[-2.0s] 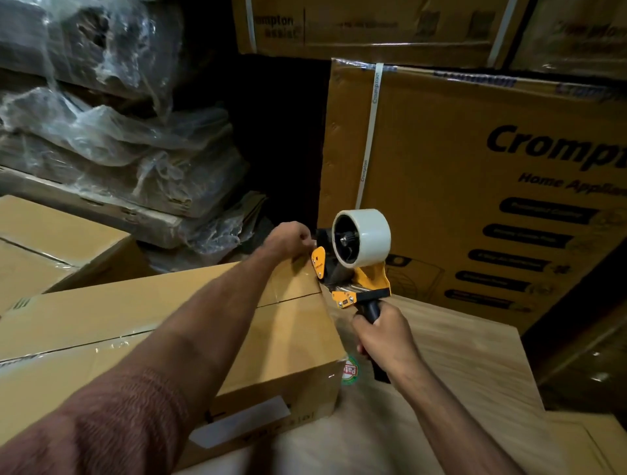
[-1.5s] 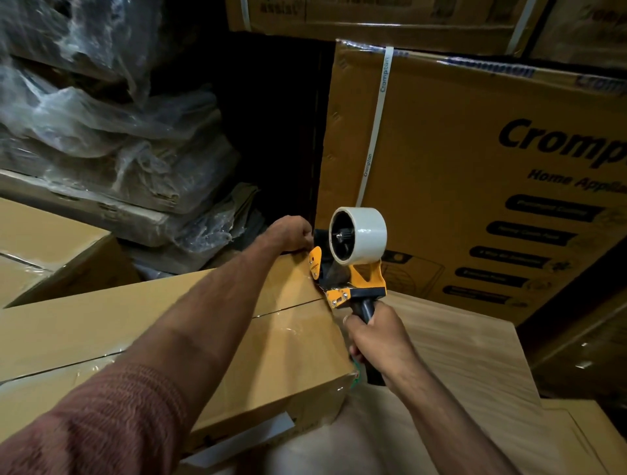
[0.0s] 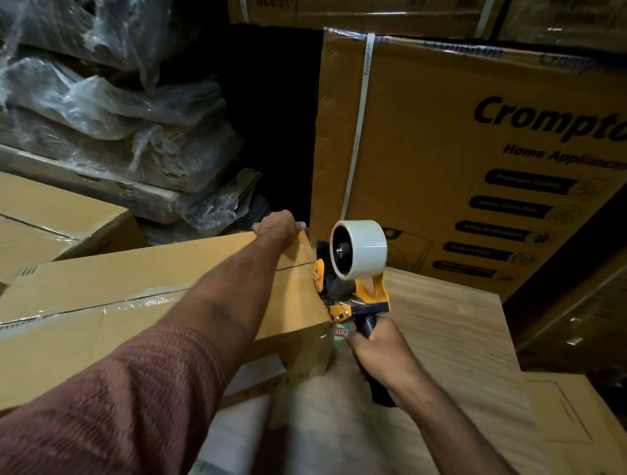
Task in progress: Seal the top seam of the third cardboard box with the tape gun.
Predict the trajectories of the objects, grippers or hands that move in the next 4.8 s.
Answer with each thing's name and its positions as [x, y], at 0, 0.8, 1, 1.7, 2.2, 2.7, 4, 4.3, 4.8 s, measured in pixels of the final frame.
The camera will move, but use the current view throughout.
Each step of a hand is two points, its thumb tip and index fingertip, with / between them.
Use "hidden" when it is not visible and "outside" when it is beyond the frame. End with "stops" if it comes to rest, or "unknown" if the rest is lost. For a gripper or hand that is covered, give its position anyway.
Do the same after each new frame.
yellow and black tape gun: [357, 289] [362, 314] [358, 315] [355, 345] [340, 344] [344, 336] [337, 345] [338, 339] [390, 348]
boAt cardboard box with white label: [157, 318] [149, 341] [149, 347] [148, 321] [149, 312] [144, 314] [149, 316] [145, 311] [157, 321]
left hand: [304, 224]/[290, 231] [315, 279]/[323, 266] [324, 343]/[317, 289] [307, 304]/[312, 264] [304, 330]/[309, 265] [305, 325]/[307, 263] [298, 325]/[306, 262] [297, 317]/[303, 258] [315, 359]/[321, 323]
right hand: [349, 332]/[353, 340] [358, 363]/[364, 366] [355, 365]/[361, 366] [352, 394]/[357, 396] [334, 385]/[343, 394] [336, 379]/[338, 390] [328, 380]/[330, 394] [322, 385]/[324, 387] [366, 409]/[369, 394]

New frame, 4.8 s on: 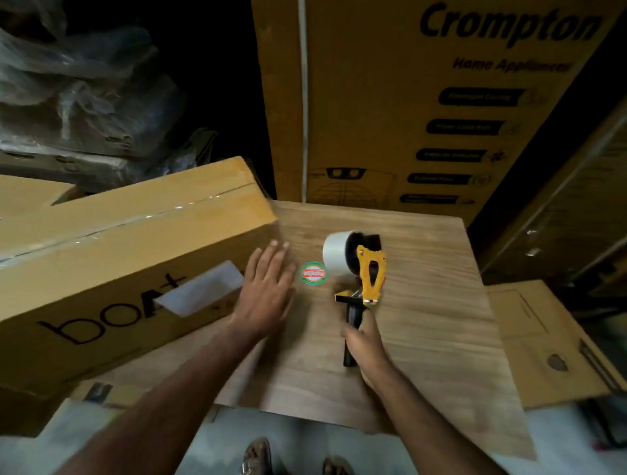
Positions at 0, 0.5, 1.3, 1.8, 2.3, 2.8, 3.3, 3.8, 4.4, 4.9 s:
yellow and black tape gun: [361, 274] [413, 305] stops
boAt cardboard box with white label: [122, 279] [122, 279] [112, 282] [136, 285] [146, 280] [154, 273] stops
left hand: [289, 293]/[291, 261] [354, 343]/[353, 317] [286, 220]/[256, 196] [296, 271]/[281, 232] [293, 245]/[281, 221] [287, 243]/[283, 221] stops
right hand: [344, 329]/[345, 317] [399, 356]/[414, 344] [300, 303]/[295, 284] [294, 241]/[292, 231] [292, 171]/[300, 163] [317, 209]/[308, 219] [325, 216]/[316, 205] [290, 243]/[297, 220] [293, 176]/[293, 175] [290, 191]/[288, 180]

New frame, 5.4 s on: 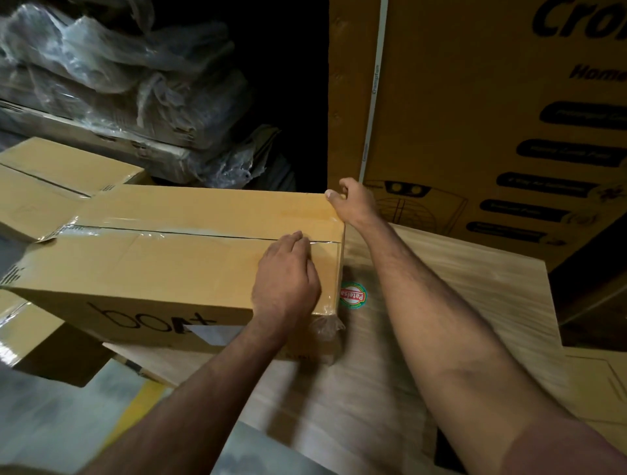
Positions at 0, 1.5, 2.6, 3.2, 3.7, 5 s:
boAt cardboard box with white label: [181, 269] [196, 271] [191, 271] [187, 260] [197, 251] [256, 306]
left hand: [306, 259]/[305, 238] [305, 246]/[304, 228] [326, 245]/[325, 222] [324, 229]/[322, 207] [320, 224]/[317, 206] [203, 408]/[244, 347]
right hand: [331, 189]/[341, 184] [310, 307]/[317, 275] [335, 240]/[340, 224] [340, 209]/[326, 208] [316, 280]/[333, 258] [258, 311]/[287, 277]

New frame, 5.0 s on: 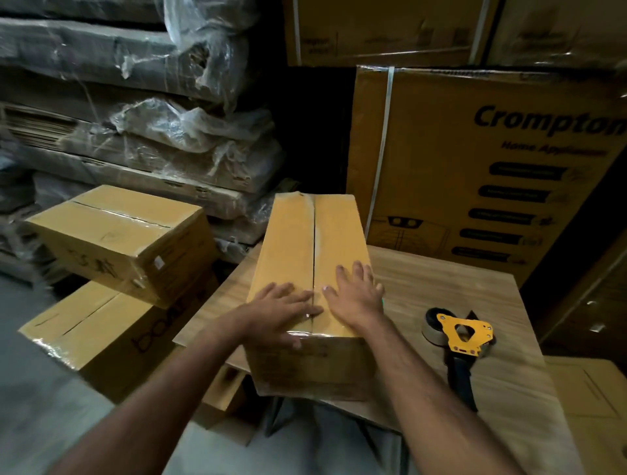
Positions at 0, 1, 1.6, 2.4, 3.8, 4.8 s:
yellow and black tape gun: [463, 336] [463, 336] [463, 336] [455, 279] [409, 182] [395, 199]
boAt cardboard box with white label: [311, 294] [273, 290] [254, 274] stops
left hand: [300, 339]/[322, 303] [257, 328]/[242, 278] [303, 321]/[295, 273] [420, 281]/[417, 253] [375, 166]/[385, 189] [363, 202]/[366, 204]
right hand: [327, 282]/[340, 265] [322, 306]/[334, 269] [368, 316]/[392, 292] [445, 298]/[451, 302] [405, 207]/[406, 213] [390, 220]/[390, 224]

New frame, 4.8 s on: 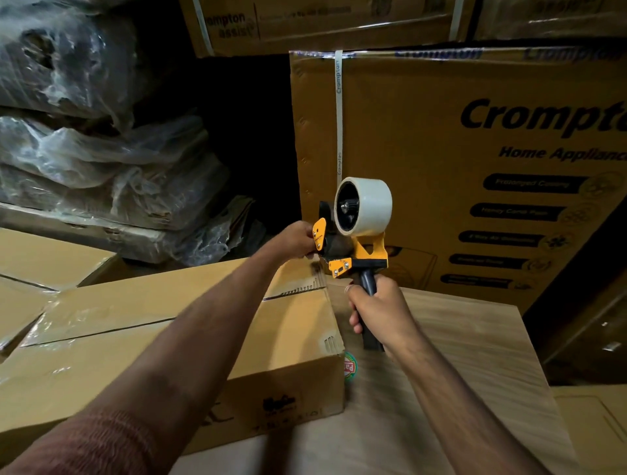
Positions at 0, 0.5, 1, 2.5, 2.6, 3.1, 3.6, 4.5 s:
yellow and black tape gun: [357, 248] [352, 267] [345, 273] [361, 331] [364, 334] [380, 376] [376, 402] [365, 411]
boAt cardboard box with white label: [171, 353] [171, 353] [189, 350] [169, 358] [165, 363] [165, 374] [152, 379] [149, 369]
left hand: [317, 246]/[318, 251] [319, 233]/[313, 237] [315, 242]/[305, 245] [322, 280]/[317, 258] [320, 285]/[316, 259] [324, 343]/[330, 327] [326, 354]/[329, 319] [327, 370]/[331, 308]
right hand: [348, 287]/[350, 293] [347, 310]/[349, 316] [342, 320]/[338, 323] [353, 379]/[351, 381] [354, 382]/[352, 383] [369, 423]/[372, 433] [364, 448]/[367, 462] [356, 458]/[359, 471]

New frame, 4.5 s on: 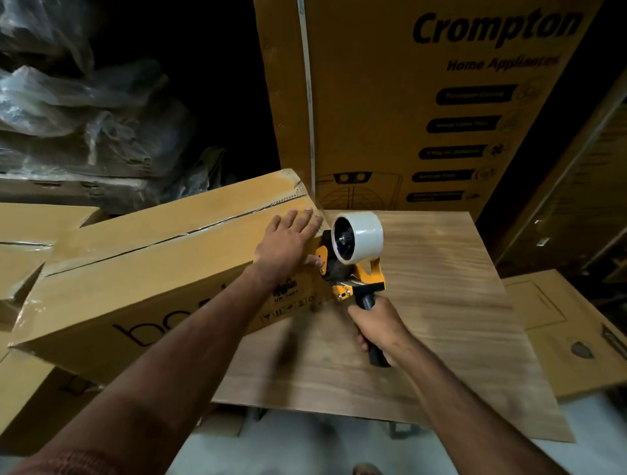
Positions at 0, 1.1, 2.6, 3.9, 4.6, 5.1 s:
yellow and black tape gun: [356, 272] [439, 296] [444, 293] stops
boAt cardboard box with white label: [171, 274] [218, 270] [200, 279] stops
left hand: [321, 260]/[319, 211] [393, 336]/[395, 304] [342, 263]/[323, 229] [317, 234]/[311, 218] [313, 236]/[314, 227] [314, 235]/[318, 226]
right hand: [352, 311]/[355, 317] [409, 343]/[429, 339] [357, 220]/[346, 226] [328, 201]/[318, 212] [345, 219]/[327, 216] [317, 260]/[322, 225]

